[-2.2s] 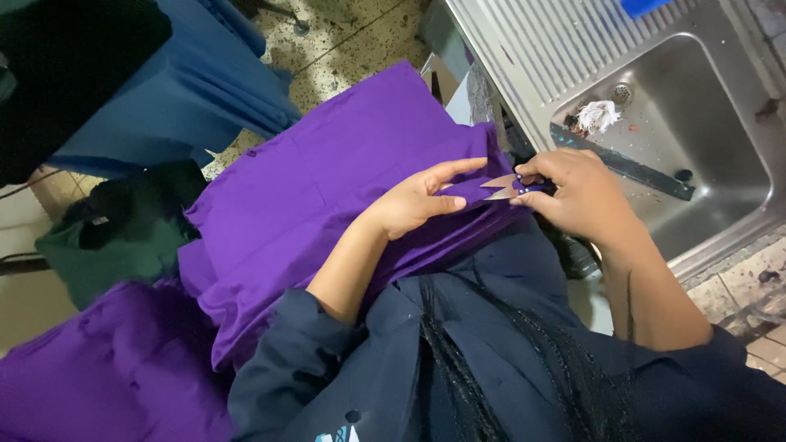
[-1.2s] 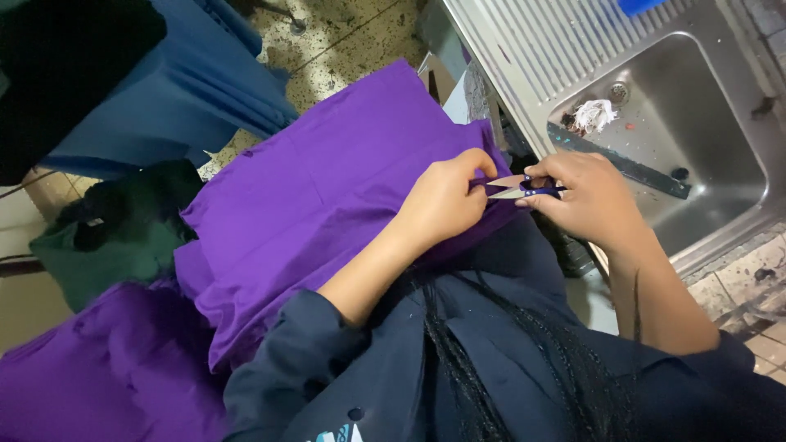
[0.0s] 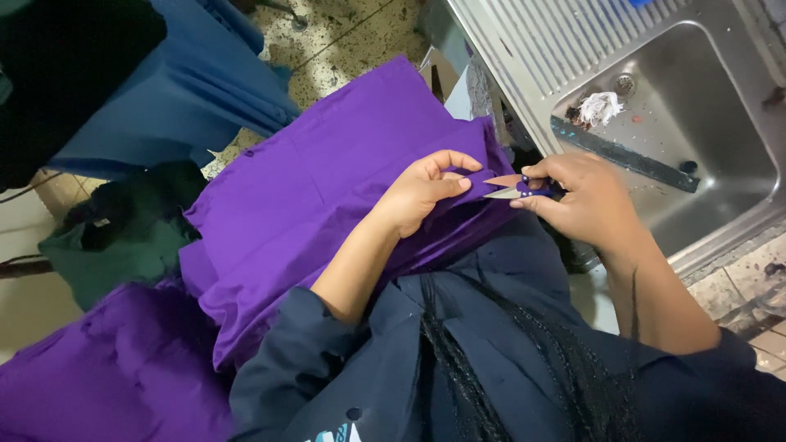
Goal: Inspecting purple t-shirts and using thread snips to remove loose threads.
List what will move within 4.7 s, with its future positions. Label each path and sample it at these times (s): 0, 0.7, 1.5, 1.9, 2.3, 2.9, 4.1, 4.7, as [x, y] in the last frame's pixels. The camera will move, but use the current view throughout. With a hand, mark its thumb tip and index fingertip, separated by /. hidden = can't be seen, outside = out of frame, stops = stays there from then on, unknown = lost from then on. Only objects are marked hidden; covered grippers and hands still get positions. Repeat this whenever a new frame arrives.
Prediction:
purple-handled thread snips: [522, 187] [513, 190] [503, 193] [501, 191] [501, 191] [497, 195] [455, 210] [449, 212]
purple t-shirt: [341, 200] [341, 201] [338, 202] [335, 202] [335, 202] [332, 203] [324, 208] [320, 212]
left hand: [466, 186]/[474, 167] [466, 186]/[479, 170] [462, 185]/[477, 166] [460, 185]/[473, 166] [461, 194]/[468, 172] [468, 187]/[472, 170] [441, 194]/[446, 179] [436, 194]/[441, 179]
right hand: [518, 205]/[524, 176] [511, 204]/[517, 178] [507, 203]/[513, 186] [507, 202]/[513, 186] [507, 202]/[513, 189] [500, 197]/[509, 191] [458, 200]/[467, 207] [453, 205]/[459, 208]

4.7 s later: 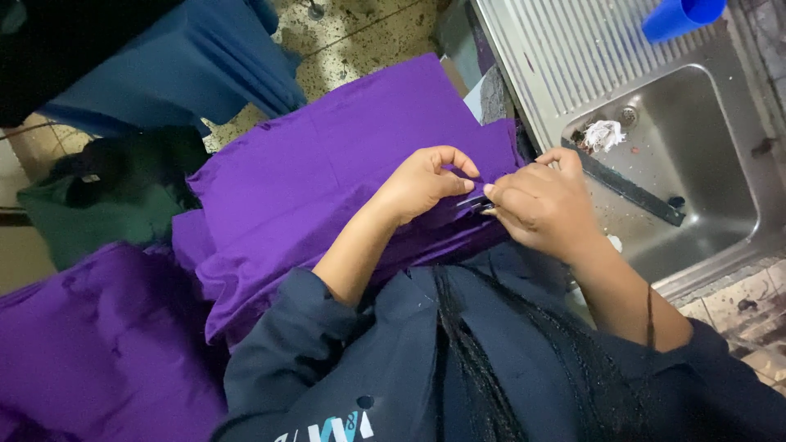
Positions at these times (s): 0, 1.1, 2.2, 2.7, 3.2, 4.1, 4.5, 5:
purple-handled thread snips: [485, 203] [468, 204] [439, 220] [429, 223] [410, 232] [381, 237] [377, 242] [359, 243]
purple t-shirt: [351, 188] [342, 192] [334, 198] [331, 201] [328, 200] [319, 204] stops
left hand: [468, 186]/[474, 172] [444, 200]/[451, 186] [408, 218]/[417, 203] [406, 212]/[417, 199] [404, 208]/[412, 192] [367, 227]/[377, 209] [368, 225]/[378, 206] [341, 240]/[351, 222]
right hand: [490, 196]/[495, 200] [472, 203]/[480, 201] [443, 211]/[452, 213] [431, 214]/[440, 216] [408, 221]/[417, 222] [384, 227]/[392, 228] [376, 234]/[384, 233] [359, 237]/[368, 235]

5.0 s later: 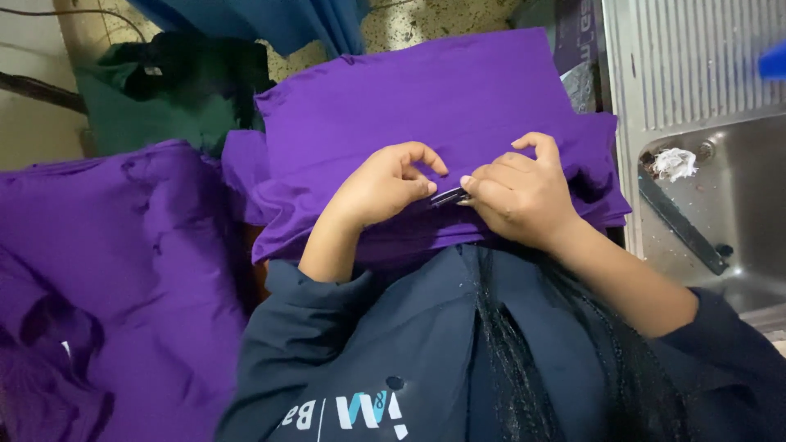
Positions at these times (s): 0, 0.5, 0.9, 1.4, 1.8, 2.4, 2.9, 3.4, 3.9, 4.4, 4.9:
purple-handled thread snips: [459, 194] [435, 198] [434, 196] [419, 202] [417, 202] [410, 205] [396, 211] [396, 213] [376, 221] [358, 225] [345, 224]
purple t-shirt: [420, 146] [414, 147] [410, 150] [408, 152] [406, 154] [404, 156] [403, 156] [404, 162] [401, 162] [395, 165] [387, 166]
left hand: [430, 189]/[444, 173] [425, 182]/[438, 165] [416, 185]/[427, 167] [400, 195]/[414, 174] [397, 194]/[410, 173] [395, 190]/[405, 170] [391, 188]/[400, 171] [368, 213]/[380, 194] [368, 209]/[378, 190] [364, 200]/[372, 185] [332, 223]/[340, 204]
right hand: [463, 187]/[470, 188] [438, 190]/[443, 191] [436, 186]/[445, 190] [422, 194]/[429, 196] [420, 192]/[427, 193] [411, 197]/[419, 197] [395, 202]/[404, 202] [397, 207]/[405, 205] [375, 212]/[388, 213] [366, 213]/[370, 217] [347, 220]/[355, 214]

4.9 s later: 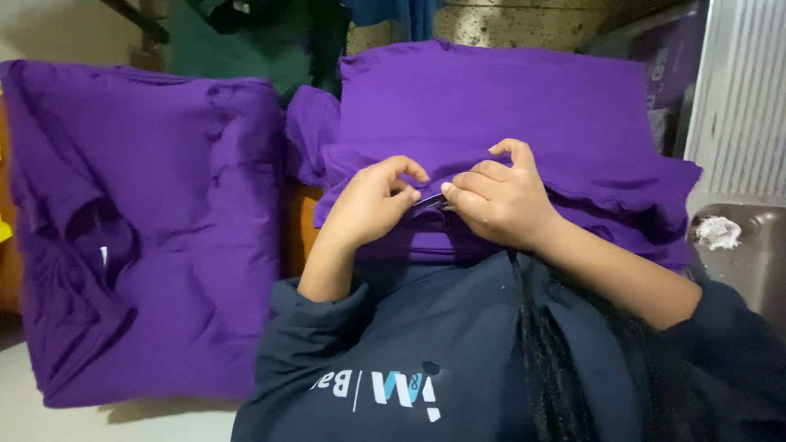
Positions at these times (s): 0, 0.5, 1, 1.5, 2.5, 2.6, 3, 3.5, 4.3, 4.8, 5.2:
purple-handled thread snips: [440, 199] [427, 205] [414, 201] [406, 197] [402, 199] [403, 200] [399, 204] [389, 194] [405, 198] [403, 200] [401, 203]
purple t-shirt: [494, 153] [491, 154] [484, 152] stops
left hand: [415, 196]/[426, 180] [417, 195]/[429, 179] [399, 193]/[407, 173] [380, 203]/[391, 186] [389, 194]/[398, 176] [390, 195]/[399, 178] [389, 194]/[398, 177] [370, 212]/[368, 186] [369, 209]/[377, 183] [371, 212]/[382, 187] [375, 211]/[386, 187]
right hand: [446, 195]/[451, 192] [436, 196]/[437, 199] [424, 189]/[427, 198] [411, 186]/[417, 188] [407, 188]/[414, 195] [409, 187]/[416, 197] [407, 189]/[413, 200] [393, 180]/[404, 188] [404, 192]/[416, 185] [403, 193]/[414, 191] [400, 197]/[411, 193]

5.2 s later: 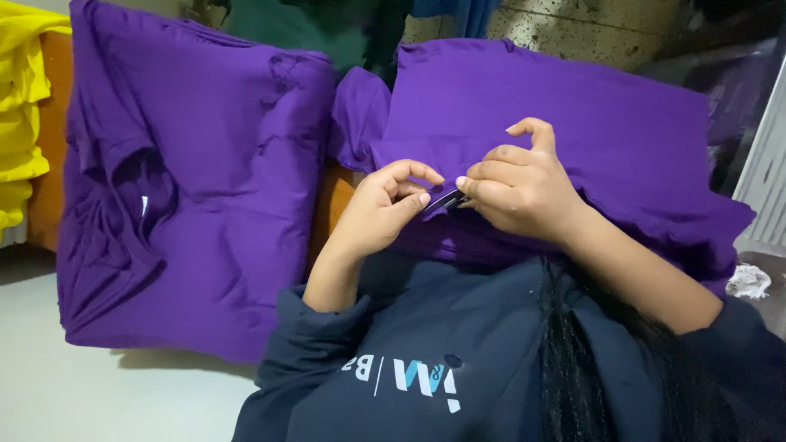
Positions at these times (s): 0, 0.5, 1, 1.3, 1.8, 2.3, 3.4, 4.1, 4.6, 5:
purple-handled thread snips: [457, 196] [458, 197] [452, 202] [444, 206] [436, 209] [542, 149] [755, 255] outside [779, 313] [746, 306]
purple t-shirt: [545, 158] [543, 157] [541, 158] [541, 157] [541, 158] [550, 156] [585, 158] [608, 161] [596, 188] [583, 183]
left hand: [425, 201]/[440, 179] [424, 202]/[440, 179] [428, 200]/[441, 178] [430, 197]/[442, 176] [430, 192]/[438, 170] [390, 176]/[408, 164] [566, 227]/[578, 226] [418, 206]/[407, 179] [378, 218]/[398, 203] [363, 230]/[392, 224]
right hand: [458, 190]/[469, 188] [462, 187]/[469, 190] [457, 193]/[465, 196] [452, 197]/[456, 201] [450, 196]/[449, 202] [539, 164]/[556, 141] [717, 252]/[733, 228] [784, 265]/outside [766, 316]/[757, 292] [751, 311]/[725, 288]

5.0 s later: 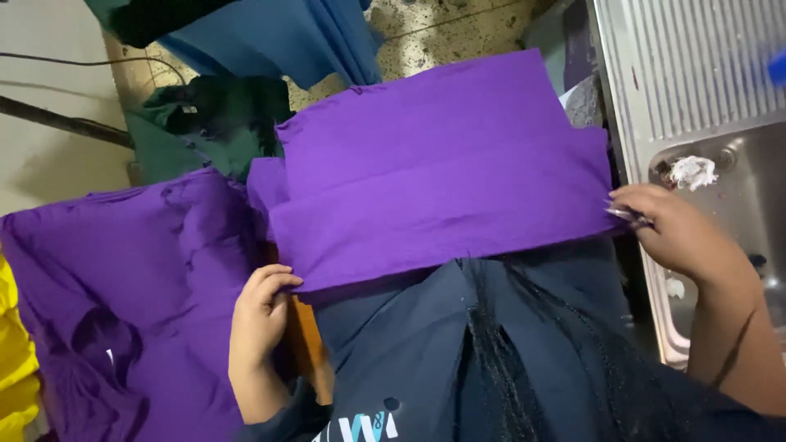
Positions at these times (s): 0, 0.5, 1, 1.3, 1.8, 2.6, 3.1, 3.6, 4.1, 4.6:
purple-handled thread snips: [631, 215] [503, 195] [631, 157] [557, 67] [566, 45] [554, 182] [528, 158] [539, 150] [536, 156] [512, 178]
left hand: [276, 301]/[299, 284] [377, 222]/[368, 194] [308, 219]/[287, 193] [518, 253]/[534, 207] [528, 202]/[539, 184] [488, 184]/[494, 186] [497, 190]/[500, 144] [503, 176]/[508, 163] [488, 166]/[487, 169] [498, 180]/[494, 178]
right hand: [635, 218]/[610, 207] [529, 202]/[491, 172] [634, 148]/[624, 142] [550, 77]/[543, 66] [543, 49]/[549, 52] [521, 190]/[526, 169] [511, 158]/[524, 169] [513, 144]/[512, 163] [522, 165]/[530, 154] [511, 194]/[531, 184]

